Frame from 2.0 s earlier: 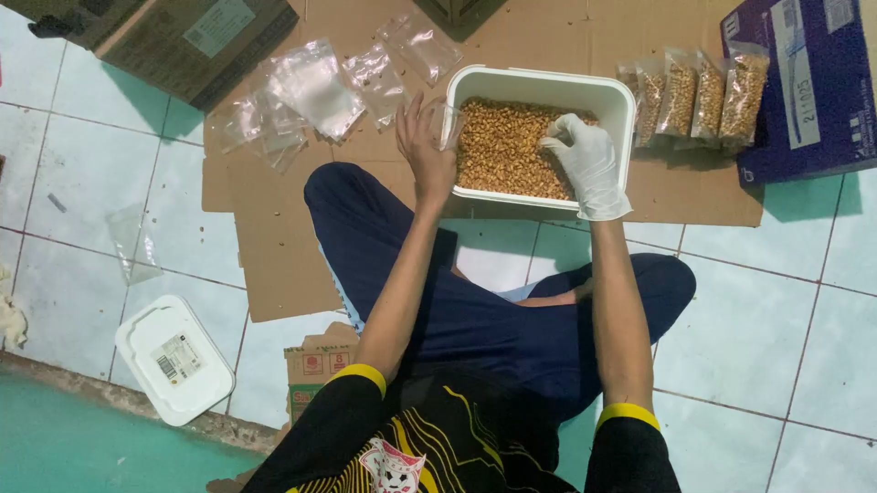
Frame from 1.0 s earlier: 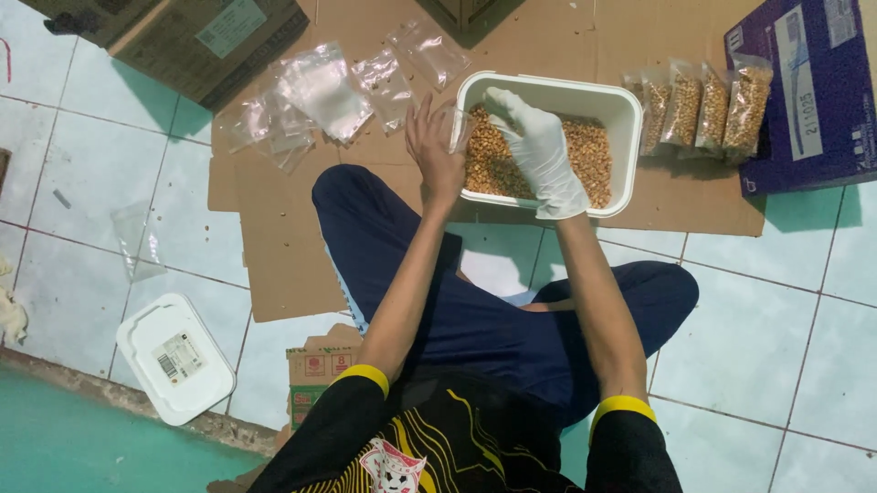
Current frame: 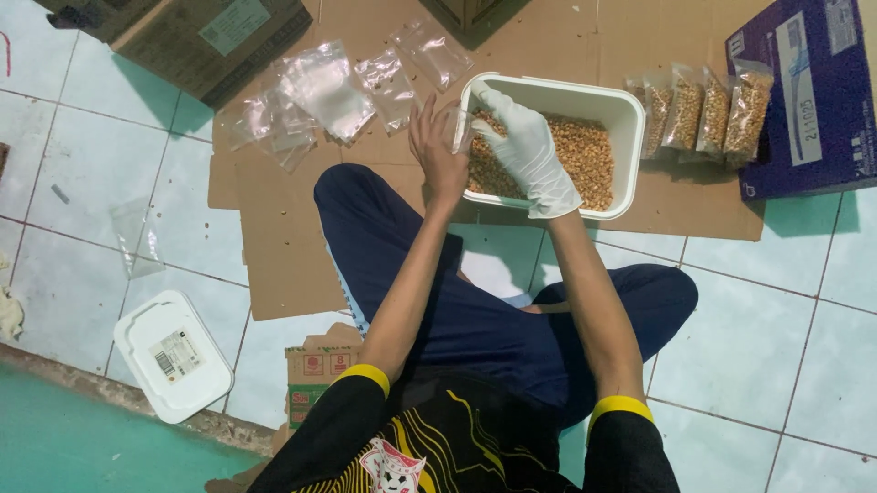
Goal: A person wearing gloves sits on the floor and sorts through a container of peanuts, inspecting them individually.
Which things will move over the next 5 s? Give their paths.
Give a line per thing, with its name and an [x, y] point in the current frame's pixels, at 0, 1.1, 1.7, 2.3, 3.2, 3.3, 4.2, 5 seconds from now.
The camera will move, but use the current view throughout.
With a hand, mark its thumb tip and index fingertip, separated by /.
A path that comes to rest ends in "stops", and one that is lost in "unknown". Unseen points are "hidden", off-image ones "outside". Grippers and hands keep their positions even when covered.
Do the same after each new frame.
small clear plastic bag: [459, 131] [454, 130] [433, 124] [449, 130] [443, 129] stops
left hand: [473, 130]/[456, 105] [476, 126]/[457, 105] [466, 115]/[428, 97] [474, 117]/[444, 102] [469, 121]/[447, 108] stops
right hand: [478, 130]/[477, 86] [536, 161]/[559, 139] [546, 152]/[553, 135] [556, 133]/[558, 126] [554, 137]/[551, 126] [550, 141]/[547, 126] [547, 161]/[558, 151] [554, 145]/[560, 148]

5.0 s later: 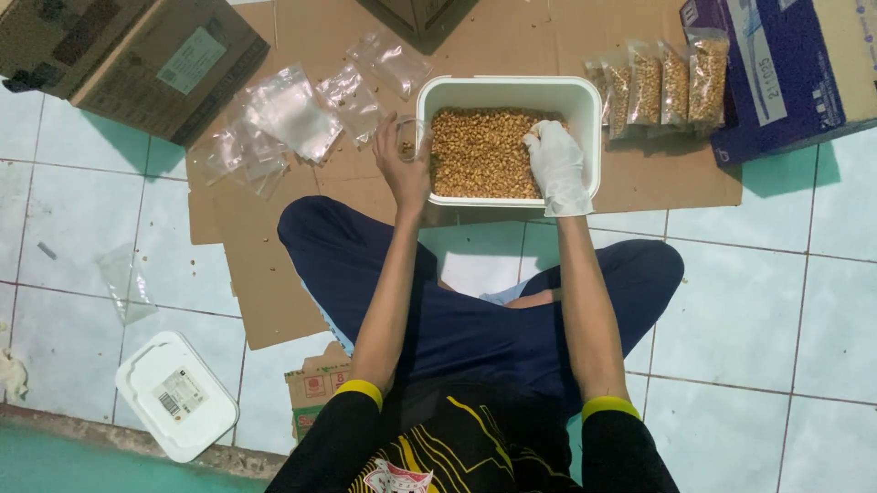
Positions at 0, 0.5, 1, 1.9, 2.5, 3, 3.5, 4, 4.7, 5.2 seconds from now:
right hand: [525, 135]/[533, 137] [520, 148]/[532, 154] [519, 143]/[527, 147] [520, 142]/[525, 132] [519, 138]/[521, 125] [516, 136]/[522, 114] [514, 127]/[514, 114] [513, 123]/[512, 110] [426, 117]/[416, 91] [436, 122]/[409, 93]

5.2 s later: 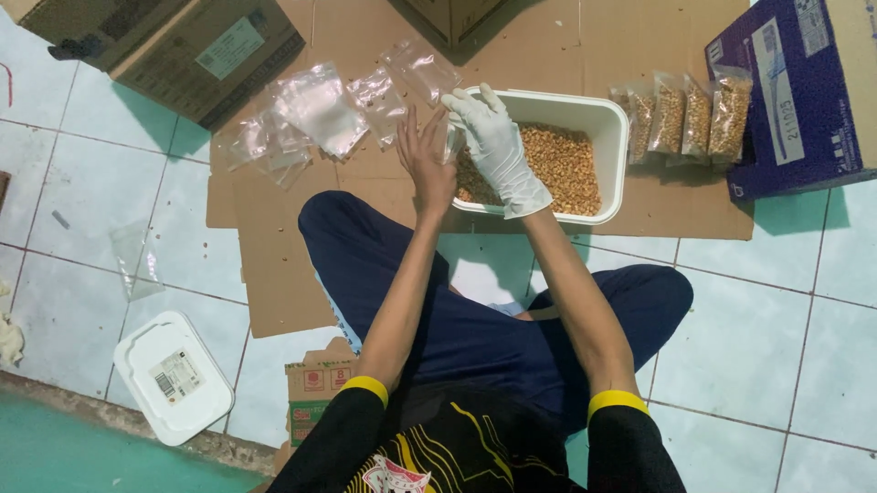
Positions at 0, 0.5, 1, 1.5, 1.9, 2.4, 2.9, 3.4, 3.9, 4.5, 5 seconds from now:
left hand: [456, 145]/[443, 110] [455, 146]/[442, 113] [443, 165]/[442, 113] [467, 140]/[446, 111] stops
right hand: [467, 129]/[446, 99] [457, 129]/[442, 100] [449, 126]/[442, 101] [489, 159]/[498, 131] [529, 180]/[533, 152] [541, 172]/[536, 149] [536, 157]/[534, 148] [542, 145]/[536, 130] [540, 143]/[537, 138] [549, 145]/[540, 135] [554, 153]/[549, 137]

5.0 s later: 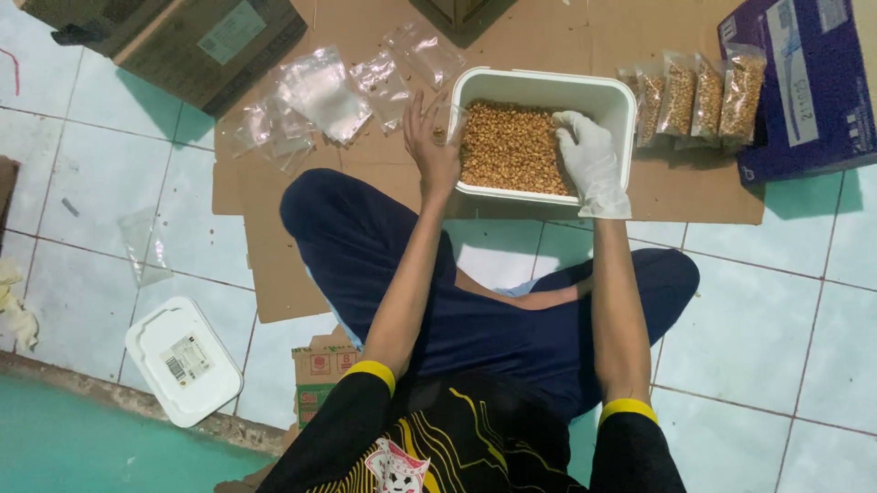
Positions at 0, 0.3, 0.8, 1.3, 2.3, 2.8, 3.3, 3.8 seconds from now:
right hand: [564, 134]/[558, 118] [564, 142]/[564, 129] [560, 138]/[561, 129] [559, 141]/[561, 140] [559, 143]/[563, 142] [552, 143]/[557, 140] [541, 157]/[548, 136] [541, 151]/[548, 142]

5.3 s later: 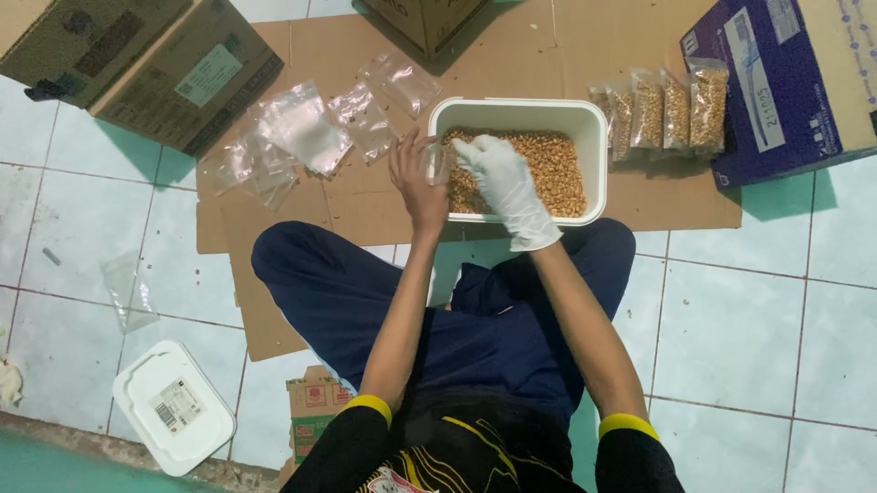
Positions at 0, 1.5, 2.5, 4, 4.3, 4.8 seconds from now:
left hand: [455, 157]/[438, 142] [448, 153]/[438, 141] [439, 158]/[435, 138] [471, 154]/[438, 136] [475, 157]/[436, 124] [471, 156]/[437, 122]
right hand: [456, 165]/[452, 146] [541, 161]/[539, 150] [525, 179]/[524, 163] [540, 171]/[541, 161] [541, 171]/[542, 158] [468, 152]/[465, 134]

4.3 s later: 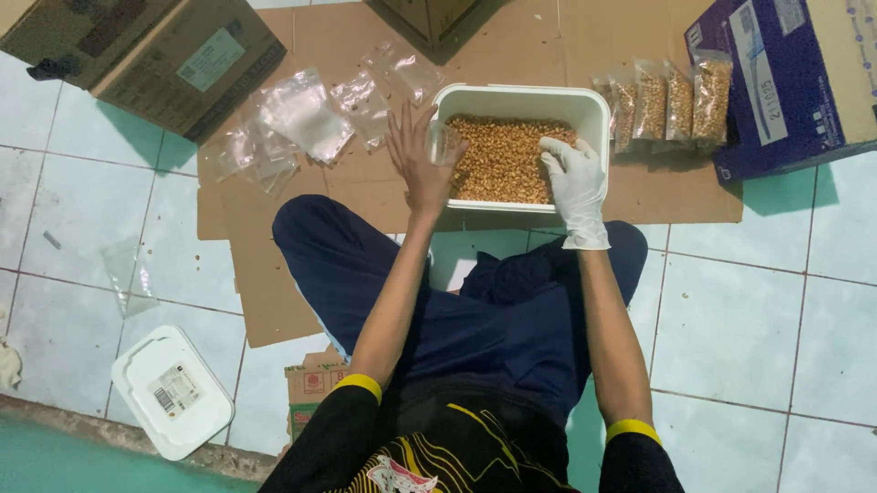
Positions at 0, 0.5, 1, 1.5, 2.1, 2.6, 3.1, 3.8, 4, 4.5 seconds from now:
left hand: [476, 143]/[438, 109] [472, 143]/[439, 107] [453, 149]/[437, 106] [464, 146]/[439, 107] stops
right hand: [543, 158]/[544, 145] [469, 135]/[466, 117] [452, 132]/[443, 111] [465, 125]/[461, 91] [525, 180]/[526, 144] [544, 156]/[544, 140] [497, 154]/[523, 118] [525, 179]/[515, 148] [529, 165]/[524, 150] [525, 143]/[524, 125]

